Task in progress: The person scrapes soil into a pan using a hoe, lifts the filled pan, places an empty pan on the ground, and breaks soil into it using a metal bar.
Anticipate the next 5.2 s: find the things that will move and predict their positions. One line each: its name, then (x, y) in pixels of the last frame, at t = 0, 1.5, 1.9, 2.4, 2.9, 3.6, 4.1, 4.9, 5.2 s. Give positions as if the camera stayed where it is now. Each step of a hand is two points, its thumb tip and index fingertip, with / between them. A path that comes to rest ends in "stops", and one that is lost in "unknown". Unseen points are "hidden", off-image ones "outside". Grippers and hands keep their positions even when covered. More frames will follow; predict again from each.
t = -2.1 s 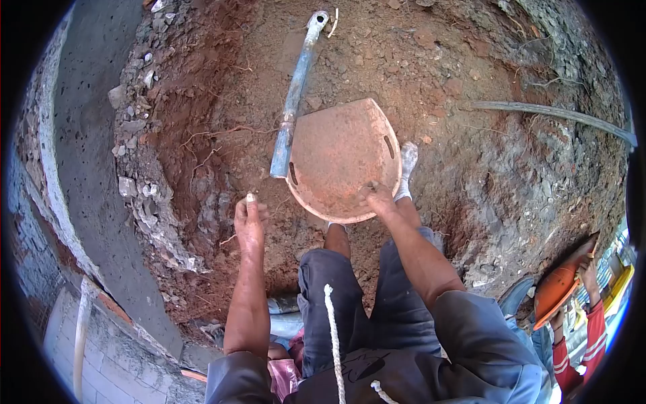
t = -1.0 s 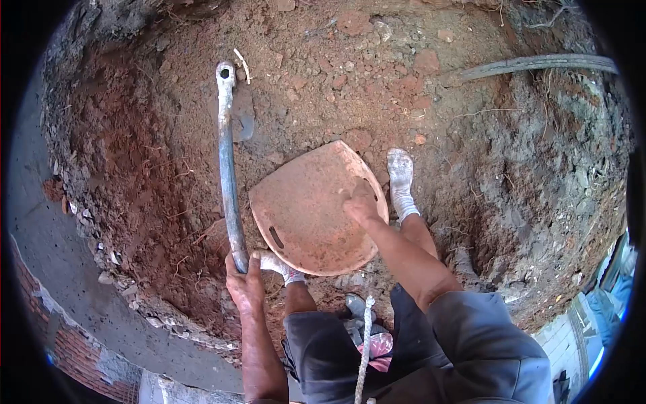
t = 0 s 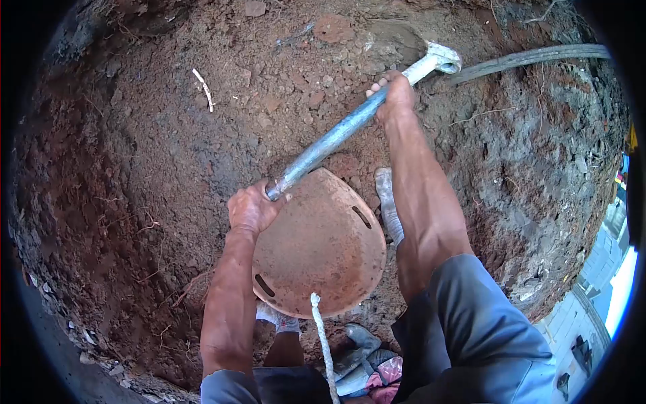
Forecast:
hoe with blue metal handle: (365, 109) (239, 118) (301, 222) (162, 146) (188, 272) (281, 259) (177, 226) (276, 293) (234, 248)
left hand: (286, 200)/(268, 195) (244, 218)/(239, 219) (352, 310)/(346, 309) (205, 242)/(204, 244) (240, 357)/(235, 352) (369, 319)/(360, 315) (221, 313)/(224, 308) (375, 350)/(371, 348) (330, 315)/(321, 305)
right hand: (389, 72)/(387, 75) (213, 88)/(217, 88) (281, 242)/(284, 239) (114, 115)/(123, 111) (172, 239)/(175, 238) (240, 312)/(241, 301) (149, 190)/(152, 191) (265, 313)/(267, 307) (147, 306)/(152, 294)

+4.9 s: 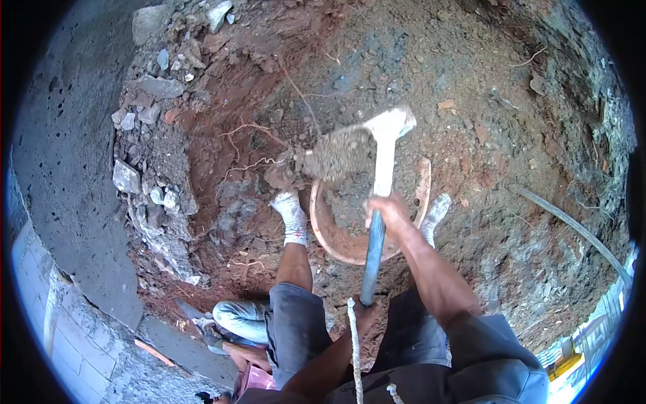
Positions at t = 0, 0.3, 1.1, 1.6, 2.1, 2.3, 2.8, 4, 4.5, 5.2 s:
hoe with blue metal handle: (381, 197) (480, 152) (310, 170) (385, 227) (451, 69) (378, 131) (387, 148) hidden (404, 135) (398, 229)
left hand: (381, 301)/(369, 301) (412, 241)/(402, 232) (294, 273)/(271, 253) (384, 311)/(371, 304) (416, 143)/(396, 141) (369, 201)/(356, 199) (400, 208)/(391, 216) unknown
right hand: (367, 203)/(366, 200) (487, 125)/(484, 124) (312, 126)/(313, 129) (372, 237)/(376, 228) (475, 4)/(476, 10) (382, 89)/(382, 89) (380, 109)/(379, 112) unknown

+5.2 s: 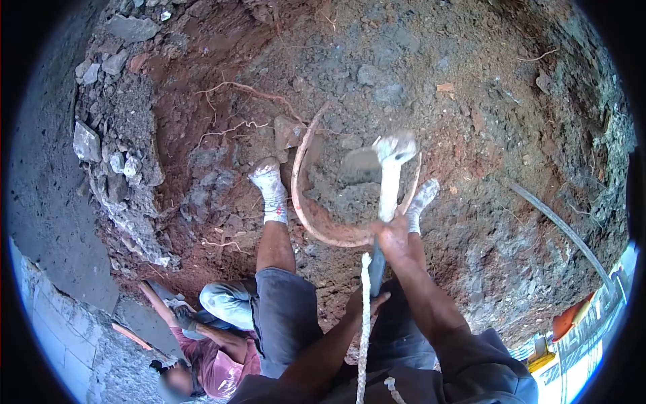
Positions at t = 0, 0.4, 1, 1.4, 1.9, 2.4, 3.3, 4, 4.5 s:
hoe with blue metal handle: (387, 212) (423, 174) (409, 177) (417, 181) (476, 172) (410, 151) (497, 195) (394, 134) (500, 81)
broken brick chunk: (289, 132) (288, 130) (306, 154) (328, 150) stops
left hand: (388, 292)/(376, 288) (294, 134)/(265, 119) (314, 166)/(292, 155) (413, 244)/(391, 228) (439, 159)/(437, 149) (353, 154)/(343, 140) (427, 218)/(417, 205) (329, 206)/(311, 197) (467, 144)/(457, 140)
right hand: (375, 215)/(377, 209) (421, 135)/(421, 140) (415, 138)/(412, 141) (424, 148)/(422, 149) (496, 175)/(493, 175) (429, 144)/(425, 145) (513, 184)/(509, 183) (398, 117)/(401, 117) (504, 60)/(502, 60)

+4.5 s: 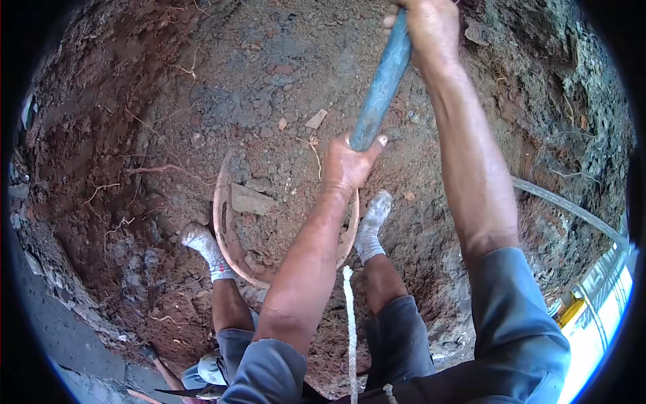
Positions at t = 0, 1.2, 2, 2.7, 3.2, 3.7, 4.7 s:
hoe with blue metal handle: (398, 50) (369, 65) (320, 167) (336, 258) (275, 142) (247, 193) outside
left hand: (382, 151)/(370, 150) (380, 129)/(368, 137) (320, 248)/(311, 257) (328, 326)/(317, 323) (256, 228)/(239, 218) (215, 300)/(197, 285) (257, 140)/(245, 135)
right hand: (387, 17)/(386, 19) (366, 2)/(367, 6) (321, 116)/(323, 120) (303, 283)/(308, 267) (288, 89)/(287, 94) (266, 146)/(266, 153) outside

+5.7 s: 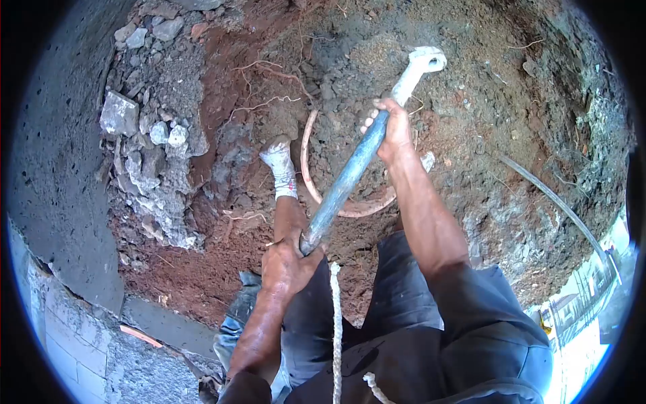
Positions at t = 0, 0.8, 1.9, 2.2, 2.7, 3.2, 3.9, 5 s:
hoe with blue metal handle: (374, 136) (538, 88) (434, 169) (370, 238) (510, 181) (437, 207) (486, 148) (491, 168)
left hand: (320, 249)/(299, 238) (453, 144)/(440, 128) (386, 257)/(365, 246) (296, 287)/(287, 276) (464, 238)/(449, 222) (397, 280)/(374, 264) (318, 153)/(306, 154) (320, 118)/(301, 129)
right hand: (378, 105)/(374, 106) (560, 59)/(555, 58) (438, 143)/(437, 146) (383, 222)/(381, 223) (522, 160)/(521, 162) (450, 188)/(447, 190) (490, 174)/(498, 163) (406, 163)/(403, 165)

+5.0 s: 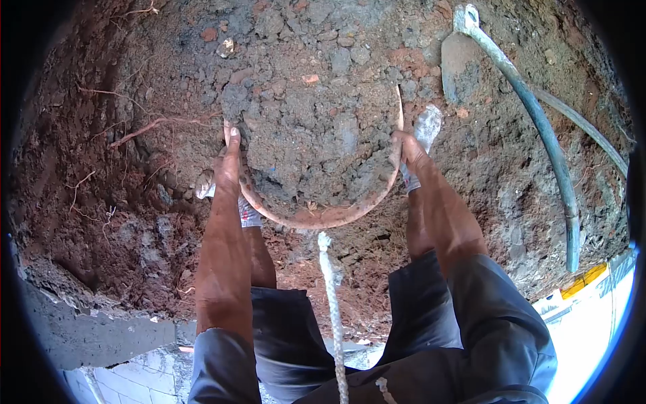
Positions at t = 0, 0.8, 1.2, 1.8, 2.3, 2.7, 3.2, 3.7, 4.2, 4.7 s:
faded pinkish plastic scoop pan: (313, 151) (534, 286) (588, 354) (554, 271) (559, 302) stops
bright orange scoop pan with padded handles: hidden hidden hidden hidden outside outside (548, 373) (587, 346) hidden hidden
left hand: (233, 132)/(233, 145) outside/(308, 392) unknown
right hand: (391, 137)/(389, 139) (542, 297)/(538, 265) (562, 370)/(561, 355) (523, 323)/(514, 316) (546, 344)/(543, 337) (541, 390)/(543, 381) outside outside/(537, 402) unknown

